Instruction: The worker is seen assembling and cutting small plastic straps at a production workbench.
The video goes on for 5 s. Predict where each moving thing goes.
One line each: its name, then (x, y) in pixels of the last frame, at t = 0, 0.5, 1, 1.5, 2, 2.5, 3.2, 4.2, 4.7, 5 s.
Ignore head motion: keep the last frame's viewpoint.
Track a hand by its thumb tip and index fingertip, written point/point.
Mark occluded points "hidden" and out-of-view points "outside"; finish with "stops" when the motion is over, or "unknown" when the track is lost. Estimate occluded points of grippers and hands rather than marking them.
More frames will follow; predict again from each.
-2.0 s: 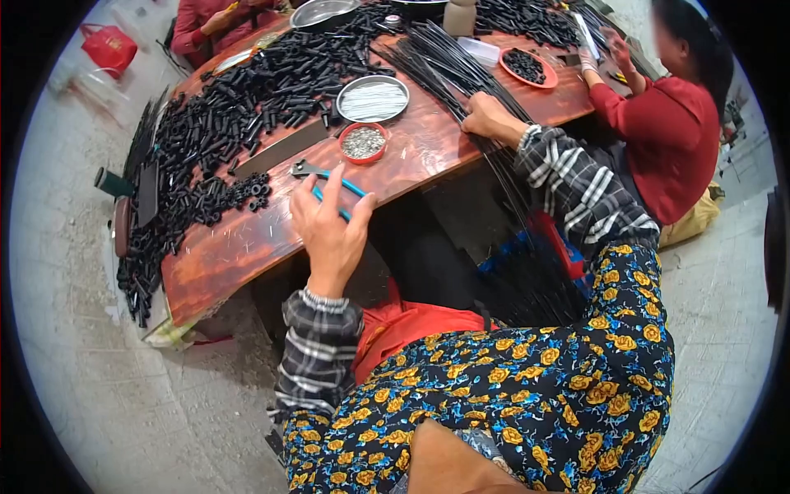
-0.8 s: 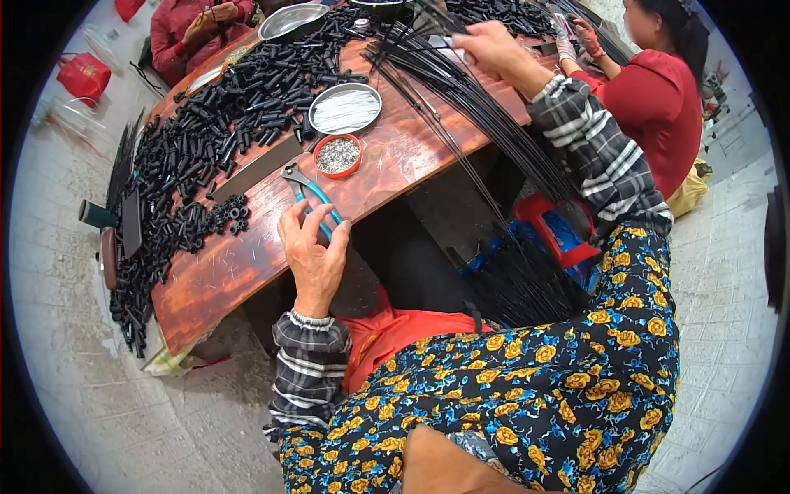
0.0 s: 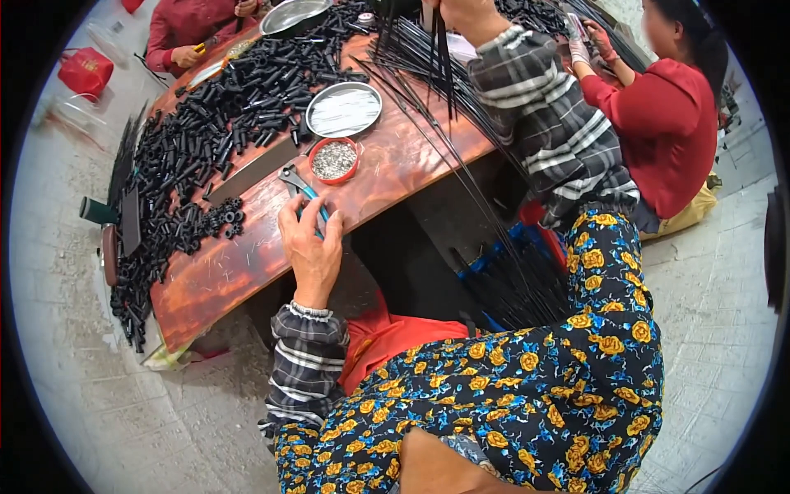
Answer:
bundle of thin black hinged ribs: (426, 19) (386, 6) (183, 119) (190, 211) (206, 197) (206, 208) (216, 202) (228, 214) (233, 223) (220, 212)
blue-handled pliers: (306, 194) (312, 197) (298, 212) stops
left hand: (336, 219)/(322, 198) (321, 207)/(305, 190) (280, 194)/(300, 173) (182, 198)/(188, 146) (182, 179)/(207, 132) (188, 179)/(215, 136) (191, 180)/(228, 130) (202, 174)/(230, 135) (175, 175)/(218, 133) (149, 141)/(191, 99)
right hand: outside (370, 6)/(377, 6) (275, 131)/(305, 123) (253, 233)/(273, 245) (250, 218)/(271, 224) (254, 178)/(278, 176) (242, 229)/(242, 229) (255, 239)/(275, 232) (268, 269)/(251, 268) (253, 244)/(232, 242)

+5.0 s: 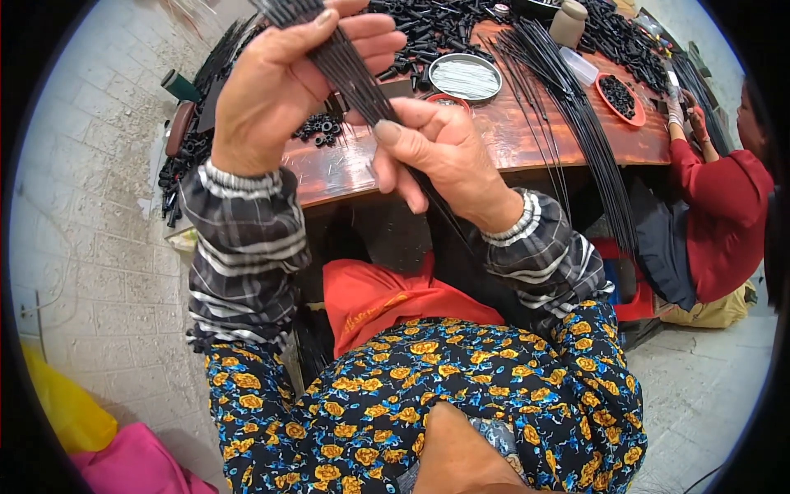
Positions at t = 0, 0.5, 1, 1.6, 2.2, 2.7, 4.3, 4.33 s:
bundle of thin black hinged ribs: (358, 93) (355, 95) (354, 179) (355, 188) (338, 162) stops
short silver wire: hidden hidden hidden hidden hidden (466, 86) (337, 76) (337, 76)
left hand: (324, 5)/outside (339, 28)/(370, 30) (365, 174)/(382, 162) (324, 137)/(330, 99) (326, 102)/(345, 87) (321, 100)/(343, 91) (333, 91)/(353, 87) (333, 91)/(353, 86)
right hand: (381, 129)/(351, 126) (354, 122)/(354, 129) (372, 217)/(373, 211) (386, 225)/(384, 217) (443, 225)/(440, 214) (476, 84)/(476, 78) (391, 80)/(339, 70) (393, 79)/(340, 70)

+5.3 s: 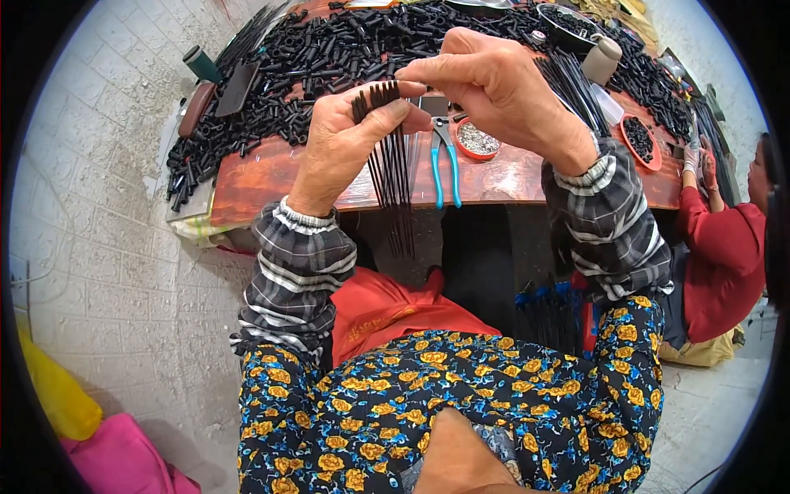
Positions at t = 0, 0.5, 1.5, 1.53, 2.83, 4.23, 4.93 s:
bundle of thin black hinged ribs: (391, 173) (392, 170) (394, 166) (394, 165) (400, 164) (396, 161) (377, 188)
short silver wire: (401, 83) (404, 82) (402, 89) (401, 88) (417, 79) (413, 81) (400, 170)
left hand: (403, 102)/(420, 94) (399, 101)/(417, 92) (411, 102)/(416, 117) (409, 100)/(414, 117) (423, 100)/(428, 99) (348, 76)/(375, 65) (427, 168)/(427, 133)
right hand: (445, 78)/(408, 73) (441, 80)/(409, 73) (450, 84)/(383, 74) (450, 83)/(383, 74) (437, 72)/(381, 46) (370, 165)/(394, 158) (374, 203)/(367, 181)

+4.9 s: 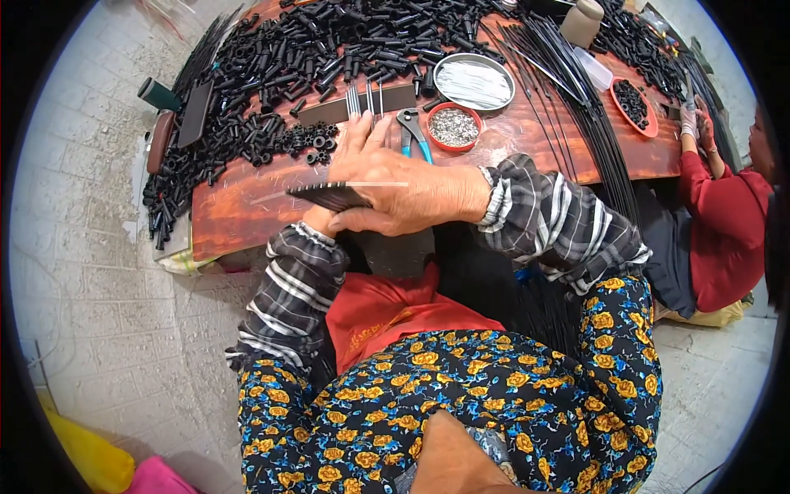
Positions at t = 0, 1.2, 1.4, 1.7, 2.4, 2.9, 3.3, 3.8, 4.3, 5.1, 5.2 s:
bundle of thin black hinged ribs: (346, 204) (352, 223) (355, 243) hidden hidden hidden hidden (352, 248) stops
short silver wire: (364, 184) (288, 178) (307, 305) hidden hidden hidden hidden (249, 339) (251, 344) (254, 351) (255, 352)
left hand: (400, 168)/(395, 129) (386, 164)/(374, 126) (384, 166)/(373, 126) unknown
right hand: (341, 227)/(330, 203) (482, 78)/(482, 74) (459, 77)/(461, 75) (396, 88)/(393, 89) (383, 89)/(375, 91) (378, 86)/(375, 91) (387, 84)/(370, 86) (361, 90)/(366, 90) (451, 86)/(459, 76) (409, 73)/(407, 73) (394, 79)/(393, 81)

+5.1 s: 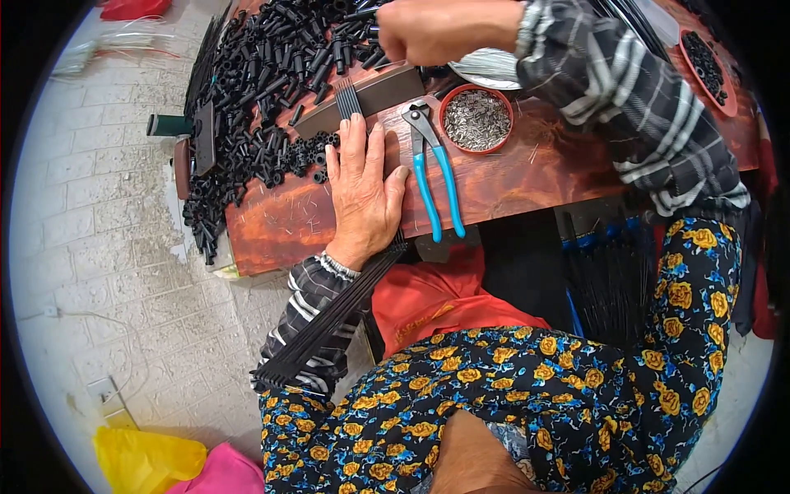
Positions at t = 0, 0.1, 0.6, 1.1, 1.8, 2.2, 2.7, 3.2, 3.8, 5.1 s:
bundle of thin black hinged ribs: (380, 266) (380, 265) (378, 266) (379, 266) (382, 266) (381, 268) (380, 269) (384, 264) (363, 252) (325, 251)
short silver wire: (287, 382) (287, 383) (272, 369) (280, 374) (293, 381) (294, 381) (294, 381) (305, 367) (348, 248) (404, 313)
short silver wire: (385, 64) (372, 71) (362, 75) (362, 74) (358, 75) (354, 76) (350, 78) (345, 80) (353, 78) (416, 320)
right hand: (409, 50)/(410, 49) (392, 61)/(393, 63) (388, 52)/(375, 54) (379, 71)/(369, 75) (362, 76)/(371, 73) (358, 74)/(364, 65) (355, 69)/(358, 62) (360, 66)/(344, 68) (373, 280)/(343, 244) (281, 140)/(311, 105)

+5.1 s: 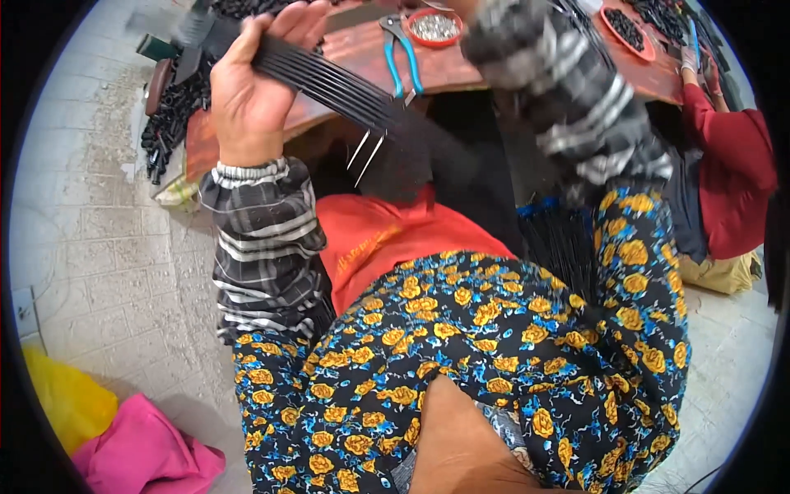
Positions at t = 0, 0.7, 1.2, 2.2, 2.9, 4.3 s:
bundle of thin black hinged ribs: (302, 74) (335, 46) (372, 120) (336, 145) (380, 224) (383, 219)
short silver wire: (358, 151) hidden hidden (326, 117) (342, 122) (347, 120)
short silver wire: (369, 161) hidden hidden (350, 93) (342, 111) (336, 116)
left hand: (231, 34)/(250, 32) (306, 80)/(341, 66) (383, 159)/(387, 145) (206, 49)/(275, 13) (308, 134)/(316, 127) (323, 140)/(331, 135)
right hand: outside (366, 0)/(353, 14) (320, 64)/(318, 46) (369, 190)/(330, 173) (322, 153)/(330, 180) (333, 147)/(331, 170)

